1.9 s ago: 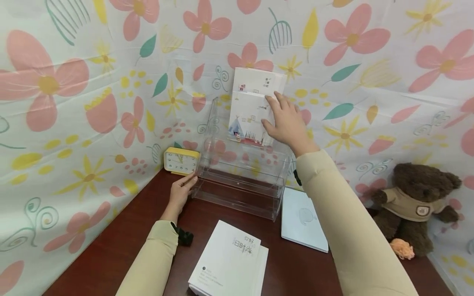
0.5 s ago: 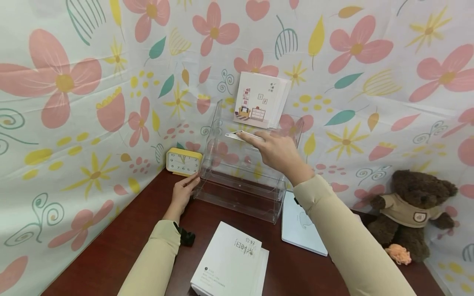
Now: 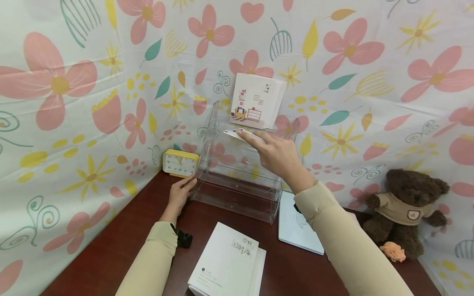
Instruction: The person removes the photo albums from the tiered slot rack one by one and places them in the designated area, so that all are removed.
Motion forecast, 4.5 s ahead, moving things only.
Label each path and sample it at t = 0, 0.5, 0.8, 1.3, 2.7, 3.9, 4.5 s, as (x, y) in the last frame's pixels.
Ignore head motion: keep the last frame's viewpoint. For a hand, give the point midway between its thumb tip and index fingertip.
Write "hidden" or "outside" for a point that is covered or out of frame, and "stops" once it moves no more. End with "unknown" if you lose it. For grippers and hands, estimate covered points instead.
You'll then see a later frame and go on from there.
white album with blue tent illustration: (241, 136) (249, 149) (258, 175) (268, 188) (293, 260) (287, 278) (283, 279)
right hand: (257, 138) (268, 161) (281, 188) (295, 199) (314, 231) (293, 251) (290, 251)

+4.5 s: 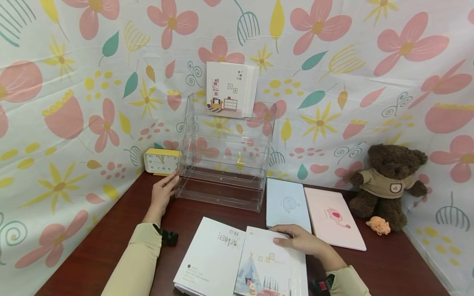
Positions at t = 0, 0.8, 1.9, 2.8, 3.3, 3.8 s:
right hand: (277, 237) (266, 230) (275, 233) (277, 223) (282, 193) (269, 153)

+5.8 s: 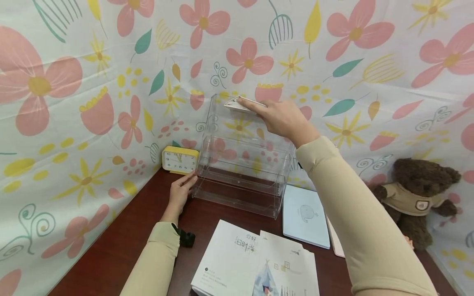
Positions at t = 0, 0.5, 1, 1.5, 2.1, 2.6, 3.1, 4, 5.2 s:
white album with room furniture illustration: (244, 105) (244, 112) (245, 110) (248, 105) (245, 109) (248, 122) (262, 152) (288, 179) (342, 250)
right hand: (258, 106) (262, 112) (262, 116) (271, 111) (272, 118) (277, 135) (297, 174) (327, 197) (379, 237)

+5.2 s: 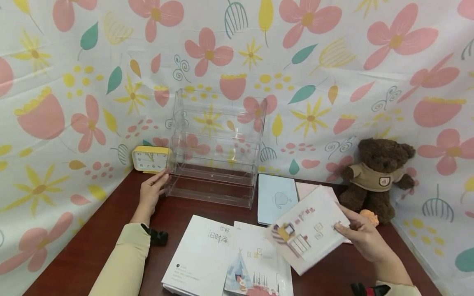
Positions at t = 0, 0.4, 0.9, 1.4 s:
white album with room furniture illustration: (308, 229) (322, 260) (315, 264) (315, 265)
right hand: (340, 214) (336, 240) (326, 244) (325, 246)

